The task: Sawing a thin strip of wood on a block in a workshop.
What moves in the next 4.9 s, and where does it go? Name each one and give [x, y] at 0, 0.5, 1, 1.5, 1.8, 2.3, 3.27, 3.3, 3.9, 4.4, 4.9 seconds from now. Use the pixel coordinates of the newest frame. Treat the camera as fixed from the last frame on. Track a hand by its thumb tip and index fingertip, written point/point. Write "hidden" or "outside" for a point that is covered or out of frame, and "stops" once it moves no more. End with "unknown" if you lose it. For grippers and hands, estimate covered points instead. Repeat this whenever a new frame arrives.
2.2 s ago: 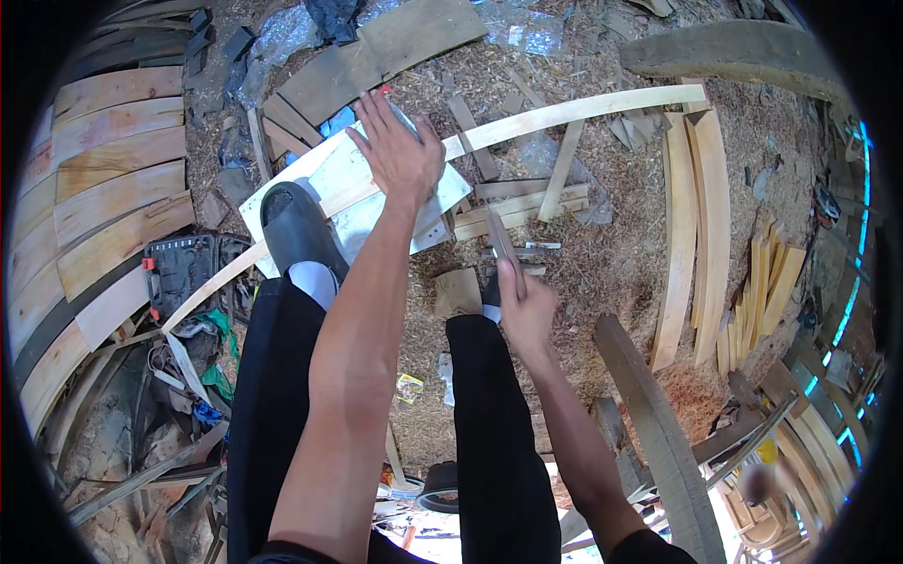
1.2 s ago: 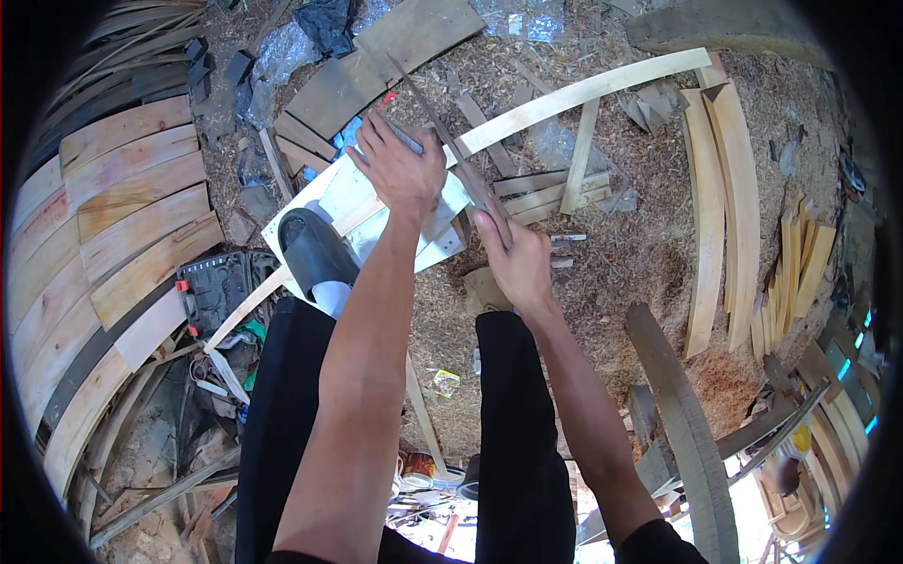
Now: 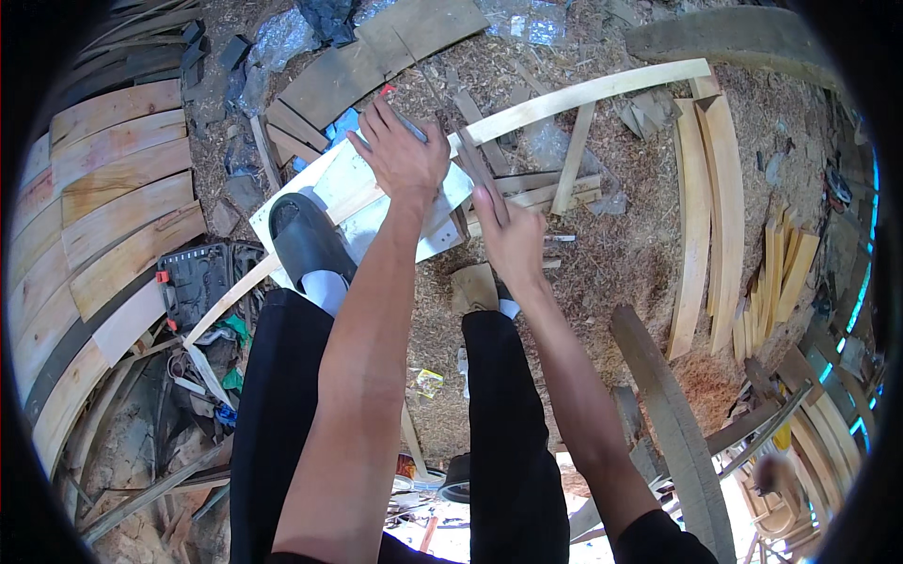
hand saw with wooden handle: [464, 145] [522, 271] [455, 132] [491, 210] [463, 147] [476, 172] [454, 136] [456, 135] [463, 141] [513, 242] [450, 125]
right hand: [477, 197]/[489, 220] [529, 318]/[534, 323] [467, 175]/[483, 204] [502, 251]/[508, 269] [479, 196]/[488, 220] [491, 225]/[502, 251] [466, 178]/[478, 202] [469, 179]/[482, 206] [476, 197]/[484, 215] [515, 282]/[519, 286] [463, 163]/[481, 193]

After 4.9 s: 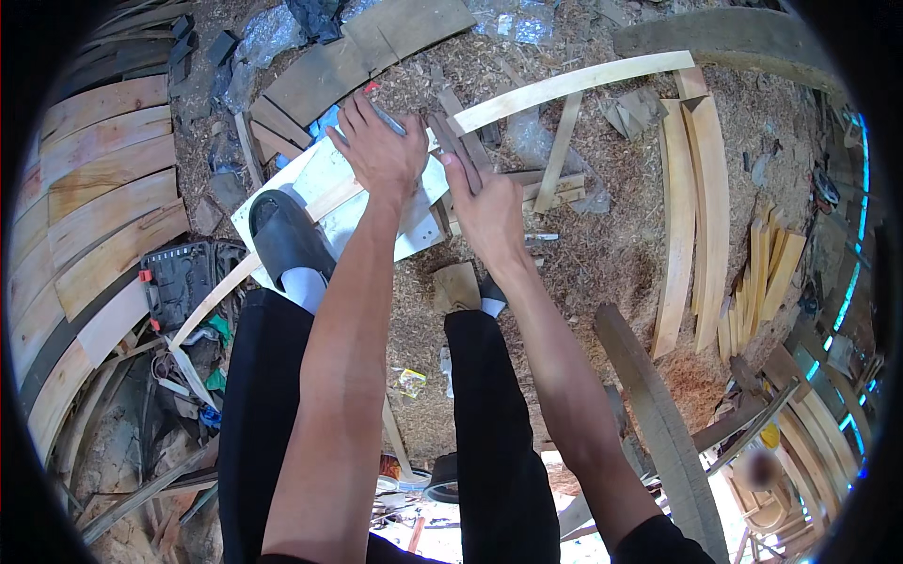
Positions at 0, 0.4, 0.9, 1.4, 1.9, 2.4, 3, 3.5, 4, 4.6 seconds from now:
hand saw with wooden handle: [435, 121] [507, 259] [453, 150] [444, 144] [500, 254] [433, 124] [448, 144] [506, 262] [433, 119] [443, 147]
right hand: [447, 159]/[465, 190] [516, 304]/[522, 321] [468, 212]/[480, 236] [457, 190]/[470, 215] [506, 300]/[511, 312] [443, 169]/[457, 191] [463, 197]/[474, 228] [508, 304]/[511, 304] [450, 173]/[464, 200] [460, 202]/[476, 237]

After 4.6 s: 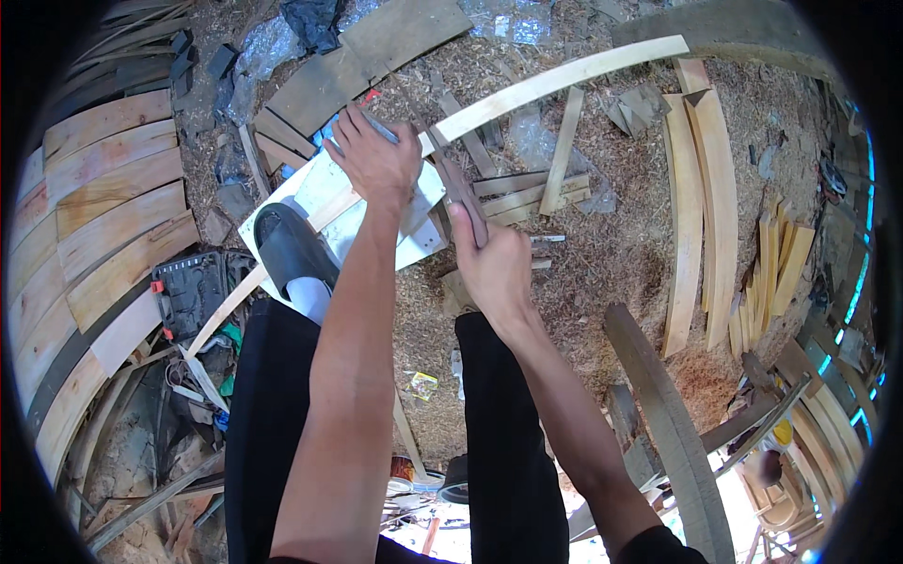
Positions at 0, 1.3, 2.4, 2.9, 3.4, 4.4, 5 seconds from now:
hand saw with wooden handle: [442, 155] [458, 190] [418, 122] [468, 204] [435, 150] [476, 229] [414, 110]
right hand: [460, 211]/[478, 244] [477, 256]/[483, 264] [436, 173]/[455, 208] [481, 263]/[496, 297] [458, 219]/[472, 247] [491, 292]/[506, 330] [416, 130]/[442, 161]

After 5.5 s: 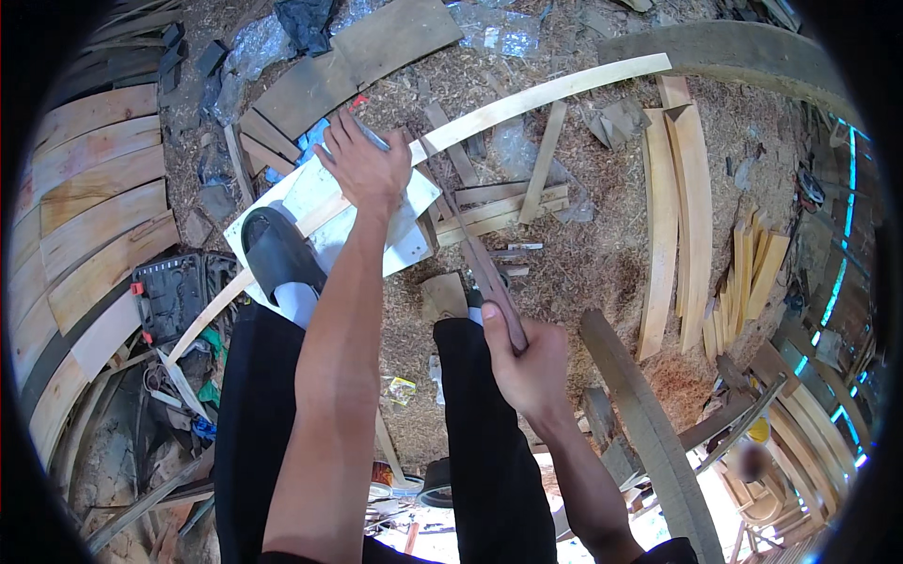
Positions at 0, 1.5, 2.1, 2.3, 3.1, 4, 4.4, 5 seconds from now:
hand saw with wooden handle: [470, 241] [403, 128] [448, 214] [429, 157] [428, 168] [473, 245] [422, 161] [459, 218]
right hand: [483, 305]/[487, 336] [413, 167]/[432, 194] [463, 274]/[477, 314] [437, 215]/[449, 251] [447, 228]/[461, 261] [488, 306]/[510, 351] [436, 214]/[449, 250] [476, 277]/[486, 294]

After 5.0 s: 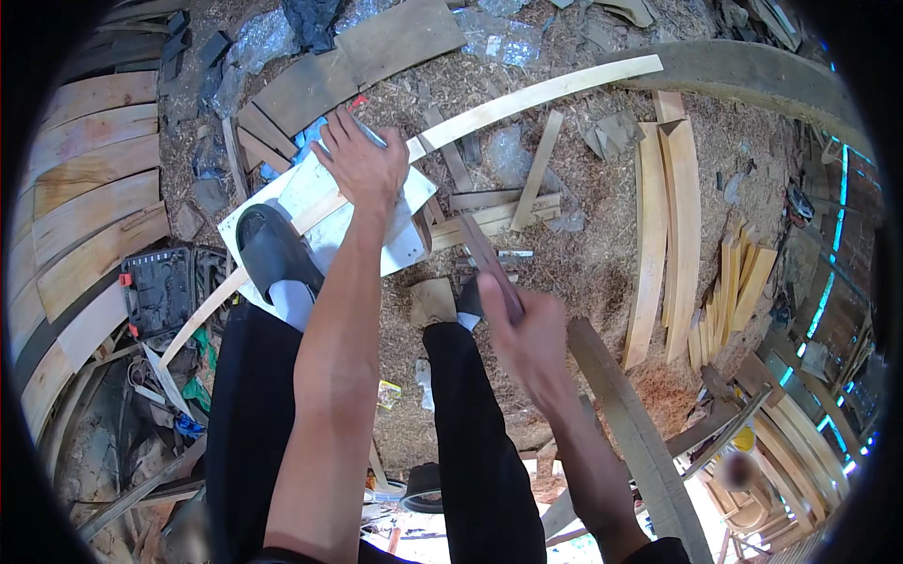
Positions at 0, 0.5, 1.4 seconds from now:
hand saw with wooden handle: [464, 220] [414, 128] [417, 148]
right hand: [480, 279]/[487, 297] [425, 163]/[442, 195] [427, 187]/[443, 227]

